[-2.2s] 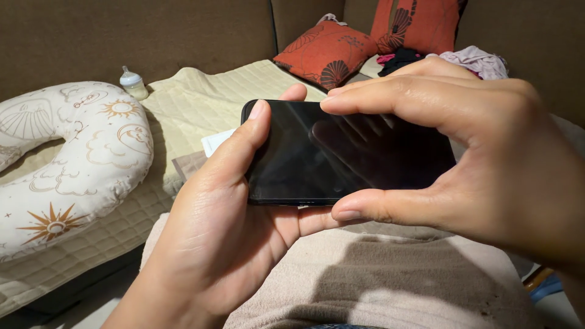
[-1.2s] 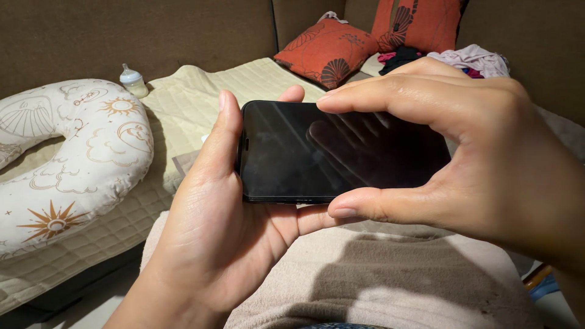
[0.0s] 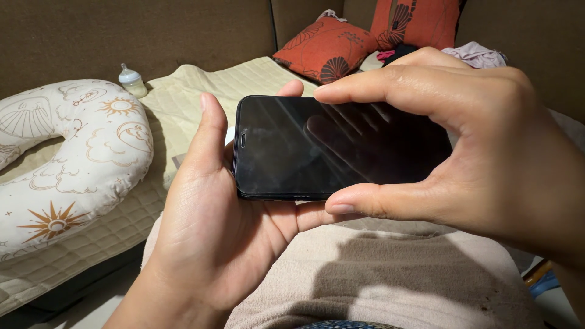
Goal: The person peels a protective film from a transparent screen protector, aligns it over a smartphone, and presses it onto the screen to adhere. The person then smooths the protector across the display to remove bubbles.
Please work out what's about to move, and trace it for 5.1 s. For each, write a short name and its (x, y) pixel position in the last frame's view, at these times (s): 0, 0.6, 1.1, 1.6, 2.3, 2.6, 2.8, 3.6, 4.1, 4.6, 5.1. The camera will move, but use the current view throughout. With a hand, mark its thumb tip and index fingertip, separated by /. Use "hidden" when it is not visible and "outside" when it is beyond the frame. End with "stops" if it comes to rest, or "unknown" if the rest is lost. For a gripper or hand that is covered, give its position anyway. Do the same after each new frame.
black smartphone: (345, 148) (347, 149) (350, 146) (329, 131) (331, 139) (337, 141) (339, 141) (339, 143) stops
transparent screen protector: (346, 146) (348, 147) (352, 145) (330, 131) (333, 139) (338, 141) (341, 141) stops
left hand: (197, 99)/(304, 88) (195, 101)/(304, 81) (215, 97)/(308, 73) (178, 83)/(280, 55) (183, 92)/(282, 67) (206, 109)/(287, 69) (208, 112)/(287, 71) (212, 108)/(295, 72) (213, 108)/(297, 75) (210, 94)/(295, 74) (223, 97)/(297, 79)
right hand: (343, 204)/(330, 96) (344, 209)/(335, 94) (347, 218)/(348, 82) (326, 199)/(322, 69) (328, 206)/(321, 76) (334, 206)/(325, 78) (337, 207)/(326, 76) (336, 211)/(327, 80) (340, 214)/(332, 85) (337, 215)/(328, 86) (335, 216)/(330, 86)

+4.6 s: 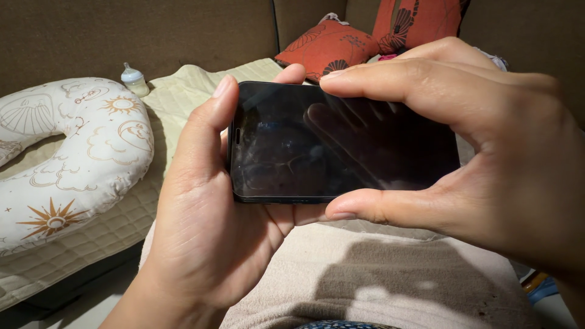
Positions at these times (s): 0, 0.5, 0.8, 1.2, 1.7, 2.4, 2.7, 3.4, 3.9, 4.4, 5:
black smartphone: (345, 143) (346, 145) (346, 149) (346, 150) (345, 151) (345, 151) (345, 153) (340, 156) (343, 163) (340, 165) (337, 160)
transparent screen protector: (347, 142) (348, 143) (348, 147) (348, 148) (347, 149) (347, 149) (347, 151) (342, 154) (345, 161) (342, 163) (338, 159)
left hand: (216, 89)/(302, 71) (228, 93)/(303, 76) (232, 99)/(302, 81) (234, 104)/(300, 83) (231, 102)/(301, 81) (232, 107)/(301, 89) (233, 107)/(302, 91) (227, 110)/(297, 93) (229, 115)/(300, 98) (226, 118)/(297, 99) (217, 112)/(289, 92)
right hand: (341, 214)/(335, 83) (339, 215)/(338, 83) (339, 213)/(335, 81) (339, 212)/(337, 85) (339, 213)/(338, 81) (344, 212)/(345, 81) (346, 215)/(349, 77) (381, 216)/(388, 73) (416, 223)/(429, 86) (425, 219)/(511, 16) (472, 188)/(463, 87)

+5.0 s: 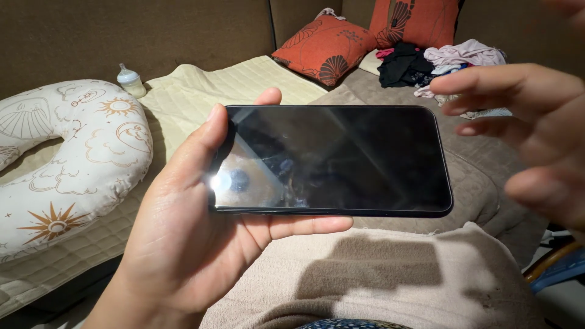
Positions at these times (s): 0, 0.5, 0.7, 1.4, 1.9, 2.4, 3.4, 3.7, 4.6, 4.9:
black smartphone: (331, 160) (319, 166) (321, 166) (315, 165) stops
transparent screen protector: (332, 159) (320, 165) (322, 166) (316, 167) stops
left hand: (210, 115)/(281, 93) (210, 119)/(281, 99) (206, 125)/(277, 102) (198, 125)/(274, 96) (205, 124)/(280, 96) stops
right hand: (466, 185)/(455, 84) (434, 179)/(447, 132) (458, 145)/(443, 138) (467, 131)/(443, 132) (468, 131)/(446, 135) (484, 116)/(447, 135) (460, 127)/(443, 134) (456, 135)/(443, 135) (454, 143)/(439, 136) (453, 143)/(437, 136)

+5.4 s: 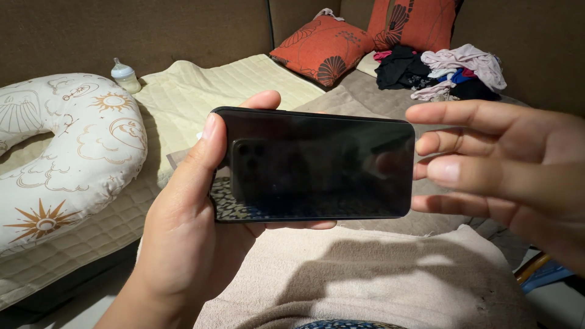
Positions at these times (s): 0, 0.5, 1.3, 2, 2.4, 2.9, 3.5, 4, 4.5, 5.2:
left hand: (207, 125)/(275, 100) (202, 123)/(272, 98) (196, 121)/(269, 97) (203, 123)/(271, 107) (208, 125)/(274, 110) (208, 124)/(271, 112) (208, 125)/(272, 112) (206, 122)/(269, 110) stops
right hand: (435, 164)/(424, 124) (425, 216)/(408, 122) (402, 223)/(400, 109) (411, 230)/(401, 121) (418, 226)/(407, 121) (419, 227)/(405, 126) (419, 221)/(403, 125) (422, 222)/(408, 121) (419, 223)/(405, 128) (423, 222)/(409, 126)

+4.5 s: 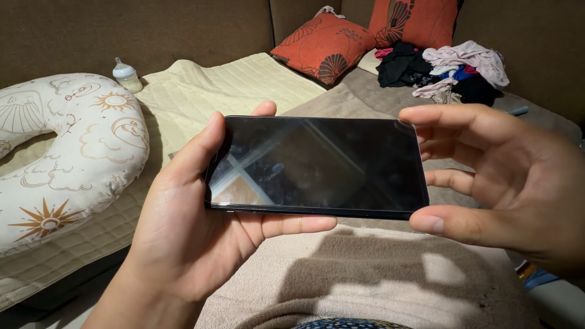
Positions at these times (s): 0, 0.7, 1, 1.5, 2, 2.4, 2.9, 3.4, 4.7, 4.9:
black smartphone: (317, 166) (319, 165) (318, 163) (347, 168) (384, 166) (385, 170) (389, 175) (384, 173) (375, 170) (374, 169)
transparent screen protector: (319, 164) (321, 162) (320, 161) (354, 164) (393, 164) (393, 166) (397, 172) (393, 169) (383, 168) (382, 166)
left hand: (210, 119)/(275, 107) (209, 116)/(275, 106) (188, 106)/(284, 100) (217, 136)/(308, 94) (236, 160)/(342, 75) (240, 157)/(340, 85) (244, 157)/(342, 91) (237, 156)/(338, 89) (241, 138)/(328, 90) (239, 143)/(328, 92)
right hand: (422, 221)/(407, 125) (426, 220)/(412, 123) (427, 219)/(411, 122) (462, 235)/(452, 118) (495, 239)/(498, 116) (503, 238)/(492, 121) (514, 243)/(491, 122) (504, 237)/(492, 123) (483, 230)/(487, 115) (489, 229)/(487, 115)

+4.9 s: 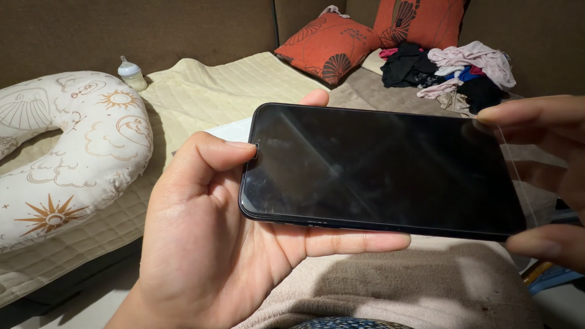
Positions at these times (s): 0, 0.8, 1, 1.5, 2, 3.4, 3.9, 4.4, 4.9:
black smartphone: (378, 170) (378, 170) (377, 169) (377, 170) (372, 170) (357, 164) (326, 156) (283, 182) (300, 178)
transparent screen protector: (386, 167) (386, 165) (387, 164) (384, 167) (377, 167) (362, 161) (327, 153) (286, 179) (305, 175)
left hand: (244, 143)/(333, 93) (247, 146)/(331, 93) (245, 147)/(333, 93) (238, 160)/(338, 97) (237, 163)/(329, 96) (226, 168)/(316, 103) (191, 162)/(283, 101) (129, 192)/(244, 119) (143, 187)/(264, 114)
right hand: (492, 232)/(492, 117) (483, 235)/(494, 112) (488, 234)/(495, 114) (492, 233)/(486, 121) (482, 234)/(482, 121) (473, 221)/(462, 122) (448, 211)/(427, 114) (406, 253)/(394, 136) (430, 243)/(413, 125)

